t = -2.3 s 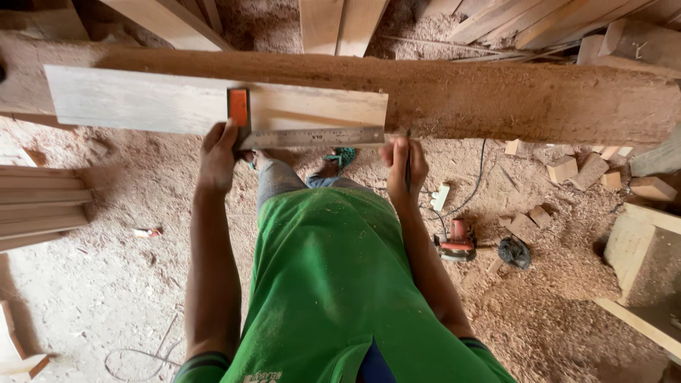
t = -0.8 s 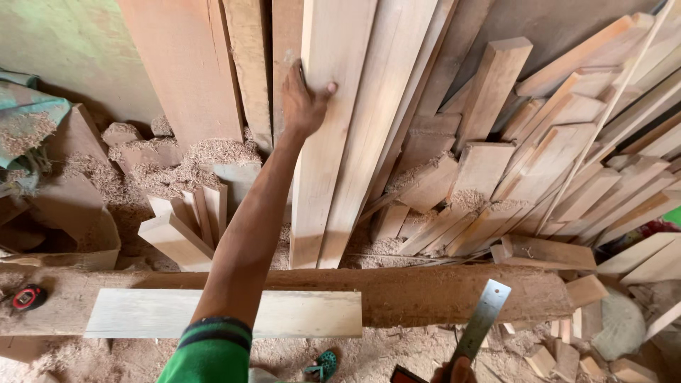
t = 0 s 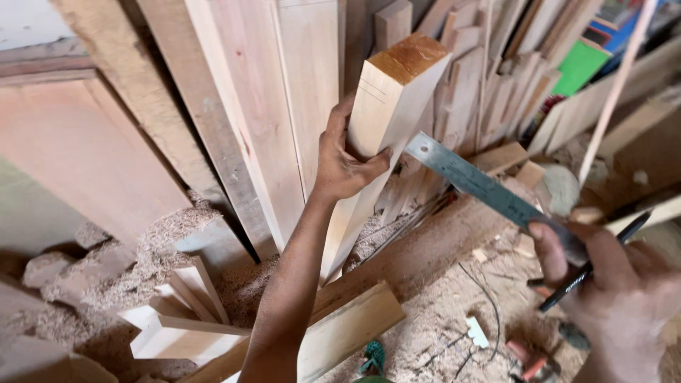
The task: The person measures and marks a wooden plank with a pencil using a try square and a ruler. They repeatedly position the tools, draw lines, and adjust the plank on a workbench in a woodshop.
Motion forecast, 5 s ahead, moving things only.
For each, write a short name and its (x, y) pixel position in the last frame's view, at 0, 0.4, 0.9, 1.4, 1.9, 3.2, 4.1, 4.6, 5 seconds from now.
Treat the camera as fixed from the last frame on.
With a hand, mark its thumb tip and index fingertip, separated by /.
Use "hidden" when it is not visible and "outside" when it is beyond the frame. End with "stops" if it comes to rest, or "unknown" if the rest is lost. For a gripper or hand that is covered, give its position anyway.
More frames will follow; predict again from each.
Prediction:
try square with orange and black handle: (511, 207) (535, 180) (546, 178) (544, 175) (556, 170) hidden (388, 360) (382, 354) (383, 348)
black pencil: (594, 263) (625, 257) (620, 240) (622, 239) (643, 235) hidden (513, 313) (475, 326) (476, 326)
long squared timber post: (364, 176) (394, 179) (422, 168) (425, 162) (430, 164) (287, 189) (435, 261) stops
left hand: (388, 153)/(363, 92) (419, 171)/(401, 105) (442, 168)/(431, 101) (443, 173)/(431, 104) (447, 174)/(434, 109) (282, 205)/(263, 187) (357, 376)/(355, 372) (339, 369)/(337, 365) (346, 360)/(337, 359)
right hand: (548, 237)/(581, 238) (574, 220)/(606, 224) (567, 208)/(604, 217) (568, 208)/(602, 219) (581, 207)/(616, 221) unknown

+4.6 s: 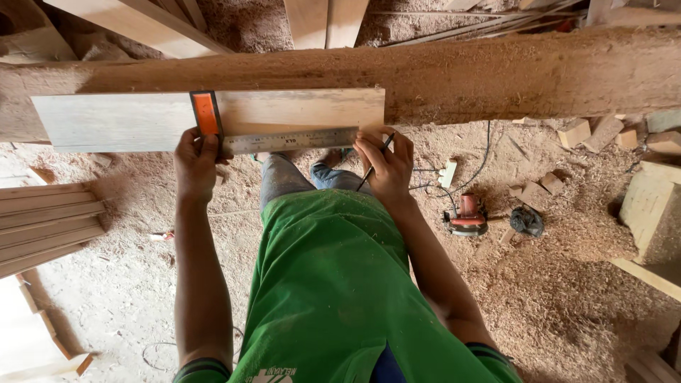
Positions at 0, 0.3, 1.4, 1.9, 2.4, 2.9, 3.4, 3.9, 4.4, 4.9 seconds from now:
try square with orange and black handle: (261, 141) (263, 136) (268, 132) (270, 131) (265, 129) stops
black pencil: (376, 162) (376, 162) (377, 161) (384, 154) (373, 118) (368, 114) (365, 112) (366, 115) (425, 100) (375, 118)
left hand: (212, 135)/(214, 131) (221, 130)/(213, 125) (236, 130)/(215, 121) (237, 125)/(218, 117) (236, 121)/(218, 113) stops
right hand: (355, 147)/(359, 140) (358, 144)/(361, 139) (359, 141)/(361, 136) (375, 137)/(376, 122) (348, 115)/(346, 124) (341, 117)/(341, 119) (336, 116)/(336, 117) (339, 117)/(338, 118) (399, 95)/(388, 96) (349, 115)/(346, 115)

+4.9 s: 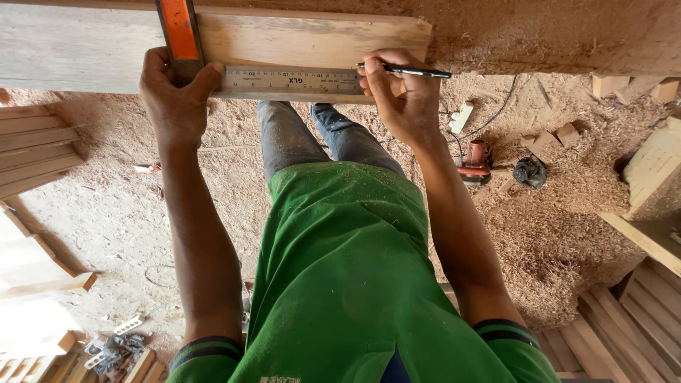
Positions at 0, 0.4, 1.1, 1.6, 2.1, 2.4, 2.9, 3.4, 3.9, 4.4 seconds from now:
try square with orange and black handle: (259, 79) (256, 82) (259, 82) (260, 83) (257, 80) (259, 79) (263, 81) (256, 80) (310, 64) (330, 42)
black pencil: (406, 70) (403, 64) (402, 67) (401, 70) (425, 50) (482, 65) (485, 98) (467, 108) hidden hidden
left hand: (215, 66)/(190, 59) (213, 69)/(188, 62) (214, 70)/(190, 63) (216, 71)/(192, 63) (213, 70)/(189, 62) (214, 66)/(190, 57) (216, 70)/(192, 61) (207, 63)/(188, 64) (318, 161)/(325, 161) (294, 132)/(333, 82)
right hand: (373, 65)/(368, 64) (370, 62)/(367, 65) (371, 70)/(367, 65) (370, 69)/(367, 67) (390, 54)/(380, 57) (468, 57)/(453, 54) (488, 85)/(474, 86) (464, 97)/(445, 94) (318, 134)/(317, 128) (326, 116)/(324, 123)

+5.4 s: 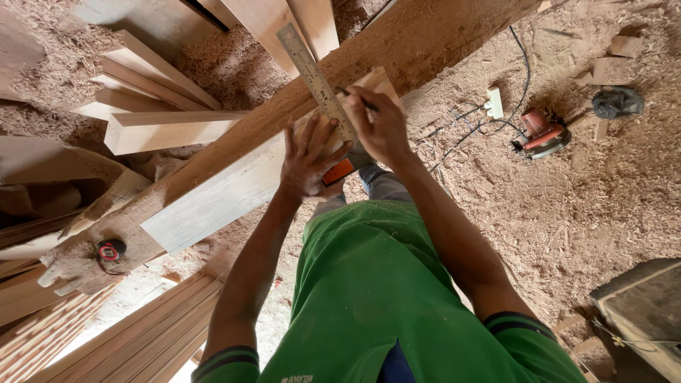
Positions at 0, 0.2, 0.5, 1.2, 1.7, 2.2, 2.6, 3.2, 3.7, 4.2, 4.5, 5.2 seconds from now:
try square with orange and black handle: (335, 112) (332, 110) (335, 109) (327, 109) (329, 107) (329, 106) (335, 109) (334, 108) (340, 105) (346, 96) stops
black pencil: (362, 100) (379, 148) (358, 93) (374, 140) (376, 140) (374, 139) (368, 100) (347, 79) (379, 137) (389, 127) (390, 126) (375, 87)
left hand: (346, 194)/(352, 145) (342, 201)/(351, 144) (348, 190)/(350, 151) (349, 182)/(346, 149) (345, 185)/(349, 147) (348, 193)/(349, 146) (343, 196)/(352, 148) (349, 195)/(349, 149) (357, 179)/(353, 148) (364, 176)/(363, 137) (364, 176)/(363, 137) (361, 184)/(367, 136)
right hand: (357, 102)/(352, 94) (368, 145)/(368, 142) (345, 96)/(349, 105) (359, 146)/(359, 152) (362, 144)/(360, 150) (364, 145)/(364, 152) (358, 101)/(353, 96) (338, 84)/(336, 89) (366, 142)/(365, 152) (376, 130)/(373, 139) (377, 128)/(373, 138) (369, 86)/(365, 76)

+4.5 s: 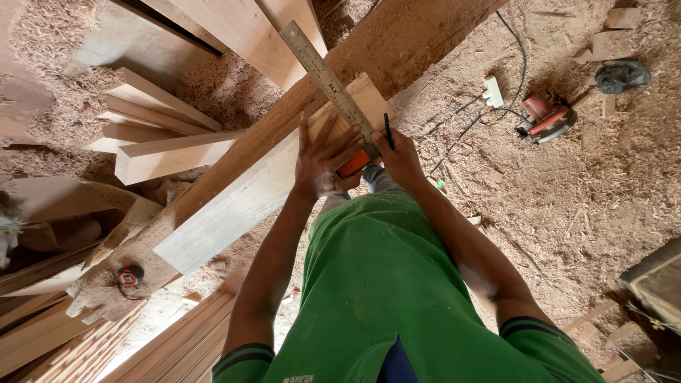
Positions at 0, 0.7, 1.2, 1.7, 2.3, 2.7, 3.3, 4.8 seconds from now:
try square with orange and black handle: (346, 104) (344, 100) (349, 104) (367, 100) outside outside stops
black pencil: (388, 131) (370, 94) (369, 91) (402, 139) outside (458, 78) (394, 177) (422, 98)
red and black tape measure: (130, 277) (130, 277) (130, 277) (130, 277) (130, 277) (130, 277) (50, 279) (166, 193)
left hand: (366, 182)/(363, 143) (363, 190)/(366, 142) (369, 190)/(368, 145) (386, 173)/(375, 138) (307, 227)/(313, 231) (339, 240)/(339, 241) (159, 241)/(144, 248) (279, 220)/(277, 218)
right hand: (375, 134)/(373, 144) (363, 94)/(360, 84) (358, 93)/(355, 80) (390, 143)/(392, 147) outside (487, 19)/(486, 35) (382, 181)/(387, 184) (413, 121)/(414, 122)

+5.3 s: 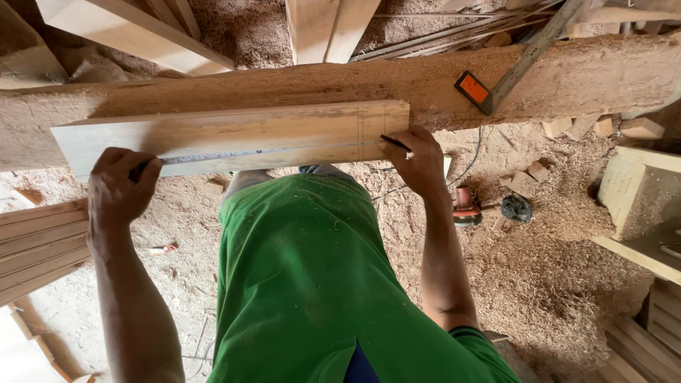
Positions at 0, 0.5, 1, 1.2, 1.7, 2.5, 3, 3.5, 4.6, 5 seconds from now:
black pencil: (397, 143) (390, 144) (393, 141) (392, 140) (387, 135) (397, 122) (347, 118) (130, 143) (145, 150) (151, 140)
red and black tape measure: (140, 168) (159, 171) (170, 167) (171, 167) (169, 166) (18, 171) (17, 183) outside outside outside
left hand: (156, 163)/(150, 163) (163, 163)/(155, 162) (161, 163)/(156, 161) (163, 164)/(158, 162) (162, 166)/(154, 167) (100, 149)/(92, 148) (106, 151)/(91, 156) (113, 155)/(100, 153) (123, 156)/(101, 150) (126, 159)/(104, 152)
right hand: (384, 146)/(390, 138) (379, 142)/(386, 143) (379, 140)/(387, 139) (379, 140)/(388, 140) (381, 138)/(389, 138) (386, 132)/(396, 128) (338, 110)/(338, 121) (105, 150)/(113, 150) (126, 155)/(125, 151) (126, 149)/(131, 147)

